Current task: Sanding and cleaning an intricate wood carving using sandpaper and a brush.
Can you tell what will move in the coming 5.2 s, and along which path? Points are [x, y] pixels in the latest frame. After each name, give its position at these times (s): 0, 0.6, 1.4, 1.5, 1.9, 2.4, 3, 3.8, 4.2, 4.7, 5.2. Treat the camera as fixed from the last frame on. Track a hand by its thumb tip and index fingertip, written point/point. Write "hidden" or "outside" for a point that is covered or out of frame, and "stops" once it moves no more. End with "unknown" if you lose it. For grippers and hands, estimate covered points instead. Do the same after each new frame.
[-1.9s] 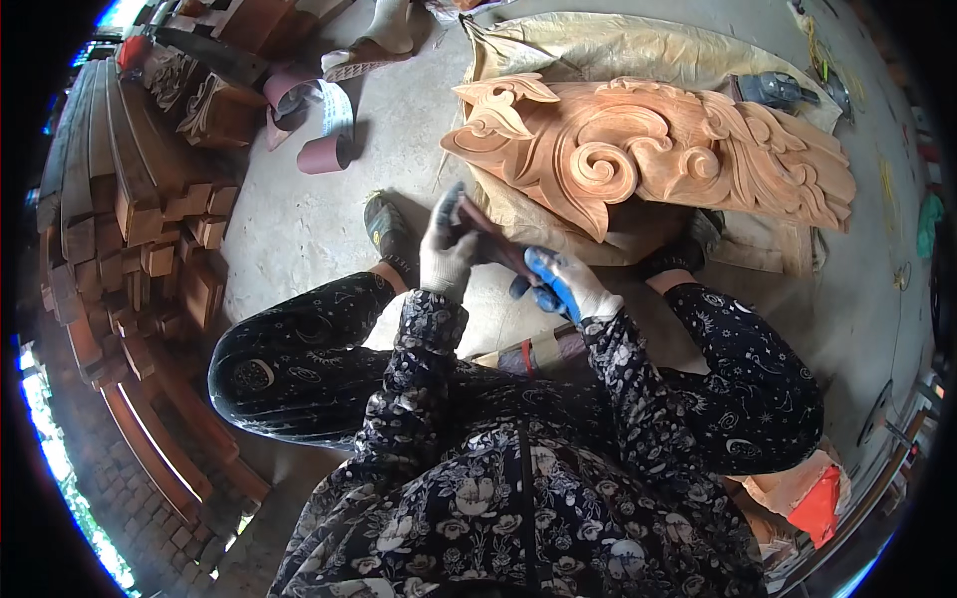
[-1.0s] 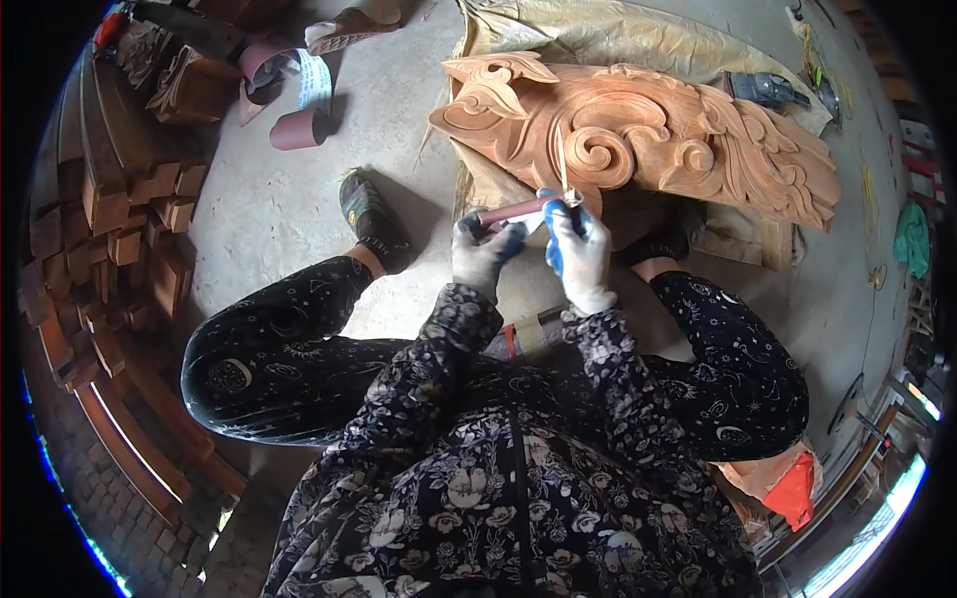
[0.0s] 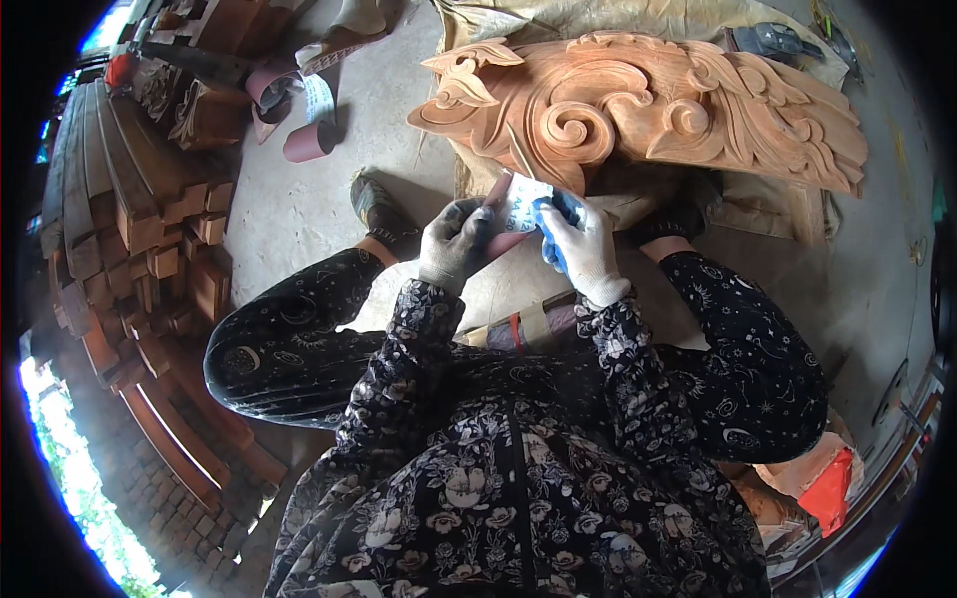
maroon sandpaper sheet with white printed backing: [516, 209] [549, 221] [509, 95] [503, 100] hidden hidden hidden hidden [471, 121] hidden hidden
thin pointed wooden stick: [531, 172] [583, 146] [654, 13] [640, 17] [622, 31] [618, 34] [706, 3] [682, 14] [665, 17] [677, 16] [665, 14]
left hand: [510, 241]/[505, 204] [509, 179]/[512, 176] [572, 57]/[584, 38] [563, 78]/[574, 58] [434, 186]/[442, 156] [442, 167]/[450, 134] outside [461, 123]/[482, 92] [449, 282]/[463, 257] [465, 188]/[483, 167] [486, 140]/[509, 114]
right hand: [553, 228]/[545, 227] [595, 170]/[576, 175] [742, 23]/[743, 20] [717, 27]/[721, 25] [560, 77]/[570, 74] [591, 54]/[597, 44] unknown

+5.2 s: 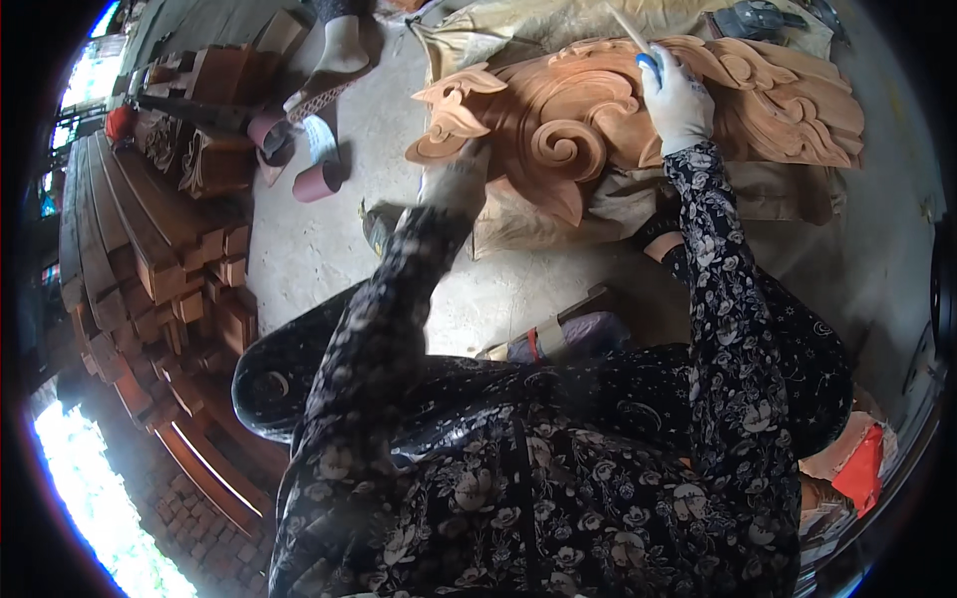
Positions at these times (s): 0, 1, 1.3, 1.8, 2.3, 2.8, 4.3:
maroon sandpaper sheet with white printed backing: hidden hidden [465, 167] hidden hidden hidden [471, 278]
thin pointed wooden stick: [631, 33] [636, 31] [620, 33] [627, 35] [650, 34] [640, 37] [599, 180]
left hand: [478, 187]/[496, 159] [460, 180]/[477, 148] [471, 169]/[484, 143] [459, 227]/[473, 200] [474, 196]/[489, 167] [478, 163]/[492, 134] [451, 266]/[465, 244]
right hand: [634, 79]/[646, 68] [647, 44]/[657, 31] [645, 52]/[656, 40] [621, 85]/[630, 73] [641, 70]/[651, 60] [651, 59]/[663, 45] [561, 73]/[576, 63]

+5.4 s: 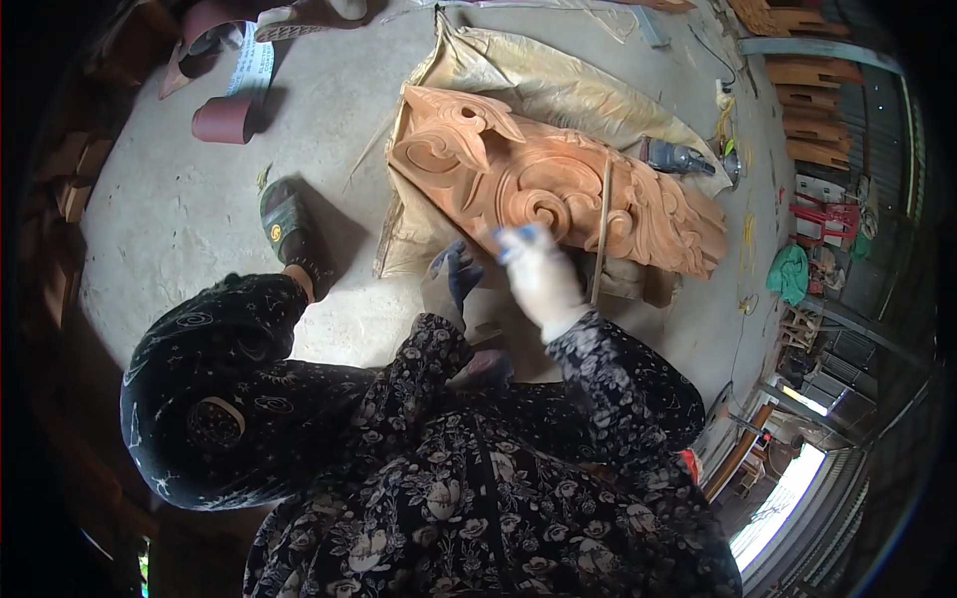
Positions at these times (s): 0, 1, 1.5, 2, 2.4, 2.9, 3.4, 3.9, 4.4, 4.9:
maroon sandpaper sheet with white printed backing: [495, 239] [511, 222] [536, 230] [532, 192] [529, 163] [550, 162] [620, 215] [581, 190] [553, 198] [576, 178]
left hand: [478, 250]/[487, 245] [468, 257]/[471, 245] [500, 272]/[501, 264] [522, 238]/[521, 229] [502, 182]/[505, 172] [528, 222]/[520, 217] [620, 259]/[611, 239] [568, 230]/[573, 212] [567, 217]/[563, 208] [554, 211]/[547, 198]
right hand: [540, 162]/[548, 162] [507, 230]/[504, 220] [546, 262]/[544, 251] [555, 242]/[552, 231] [550, 219]/[542, 206] [552, 141]/[542, 140] [672, 223]/[669, 210] [672, 207]/[678, 194] [668, 198]/[671, 193] [661, 175]/[661, 171]

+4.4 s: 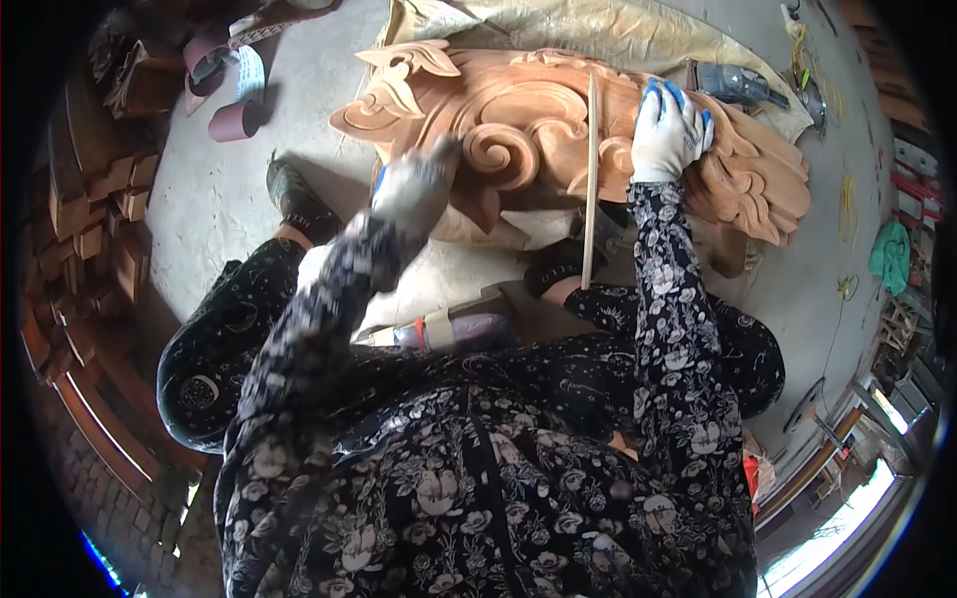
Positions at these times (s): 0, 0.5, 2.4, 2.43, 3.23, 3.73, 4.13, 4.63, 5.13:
maroon sandpaper sheet with white printed backing: [453, 145] [470, 116] [487, 232] [478, 228] [466, 246] [471, 258] [474, 280] [495, 305] [481, 286]
thin pointed wooden stick: [591, 179] [591, 179] [587, 219] [567, 213] [524, 239] [514, 234] [537, 266] [548, 257] [560, 274]
left hand: [474, 165]/[476, 155] [435, 161]/[435, 147] [490, 267]/[503, 259] [492, 267]/[505, 260] [396, 213]/[430, 201] [437, 259]/[439, 235] [402, 268]/[404, 248] [463, 281]/[466, 274] [427, 285]/[448, 258]
right hand: [658, 128]/[666, 122] [629, 93]/[635, 89] [561, 227]/[582, 200] [560, 230]/[580, 200] [519, 297]/[517, 277] [475, 287]/[483, 258] [438, 289]/[435, 286] [514, 302]/[511, 291] [501, 272]/[476, 262]

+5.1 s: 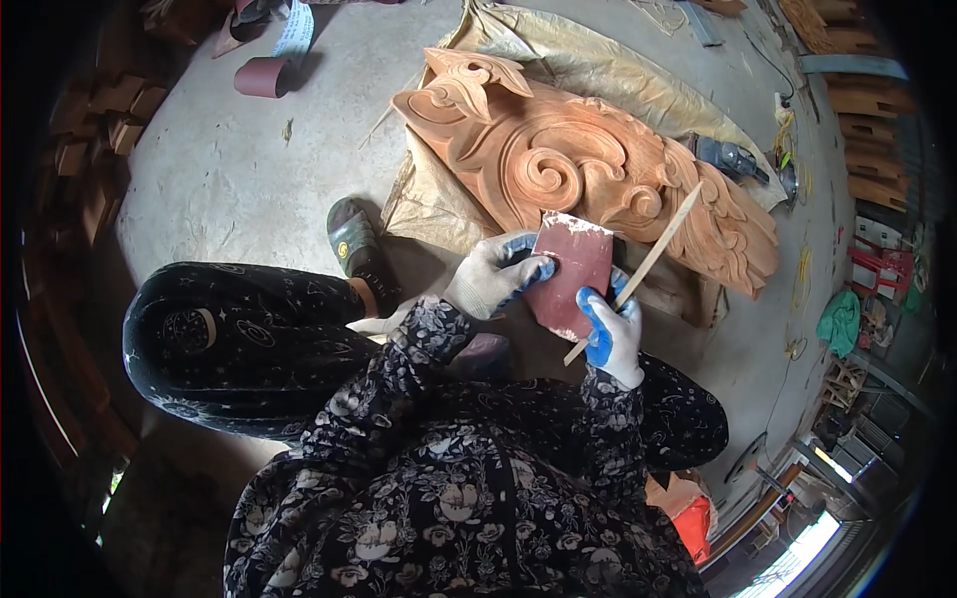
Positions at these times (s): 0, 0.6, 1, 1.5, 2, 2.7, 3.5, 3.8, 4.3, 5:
maroon sandpaper sheet with white printed backing: [568, 275] [508, 229] [481, 219] [541, 240] [339, 83] [204, 16] [157, 71] [335, 175] [661, 323] [607, 250]
thin pointed wooden stick: [640, 272] [572, 242] [601, 225] [601, 190] [451, 256] hidden hidden hidden hidden hidden
crumpled worn sandpaper scrap: [227, 40] [227, 40] [227, 40] [227, 40] [227, 40] [223, 33] [208, 35] [433, 134] [618, 251] [652, 305]
left hand: [532, 261]/[546, 241] [402, 192]/[400, 142] [557, 288]/[554, 251] [539, 269]/[527, 250] [298, 135]/[307, 112] outside outside unknown
right hand: [580, 267]/[552, 256] [472, 204]/[484, 173] [572, 305]/[560, 291] [644, 308]/[618, 285] [382, 116]/[381, 89] [461, 112]/[461, 102] [461, 312]/[465, 297] [486, 373]/[486, 353] [682, 337]/[706, 287] [637, 323]/[632, 263]

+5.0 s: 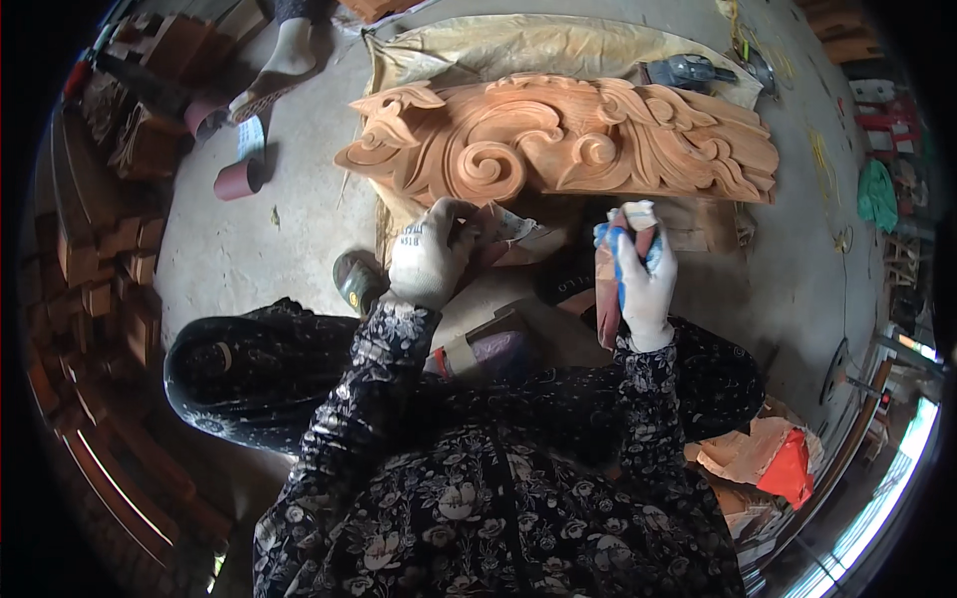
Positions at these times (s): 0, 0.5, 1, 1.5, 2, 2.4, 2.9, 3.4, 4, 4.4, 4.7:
maroon sandpaper sheet with white printed backing: [493, 239] [463, 282] [474, 343] [487, 356] [553, 317] [593, 293] [645, 360] [304, 200] [157, 258] [319, 202] [436, 199]
thin pointed wooden stick: hidden hidden hidden hidden hidden hidden hidden hidden hidden [454, 254] [424, 248]
crumpled worn sandpaper scrap: [618, 266] [518, 289] [523, 442] [589, 470] [604, 348] [701, 264] [741, 254] [629, 318] hidden hidden hidden
left hand: [512, 343]/[533, 315] [454, 201]/[449, 182] [405, 34]/[412, 35] [485, 291]/[496, 274] [510, 378]/[509, 352] [584, 395]/[575, 392] [542, 358]/[538, 349] [545, 318]/[560, 280] unknown
right hand: [549, 298]/[539, 238] [607, 192]/[611, 169] [458, 68]/[451, 31] [506, 268]/[520, 255] [520, 370]/[523, 353] [601, 389]/[612, 389] [547, 322]/[548, 325] [689, 173]/[681, 181] [362, 59]/[349, 52] [476, 372]/[478, 365] [490, 445]/[480, 435]

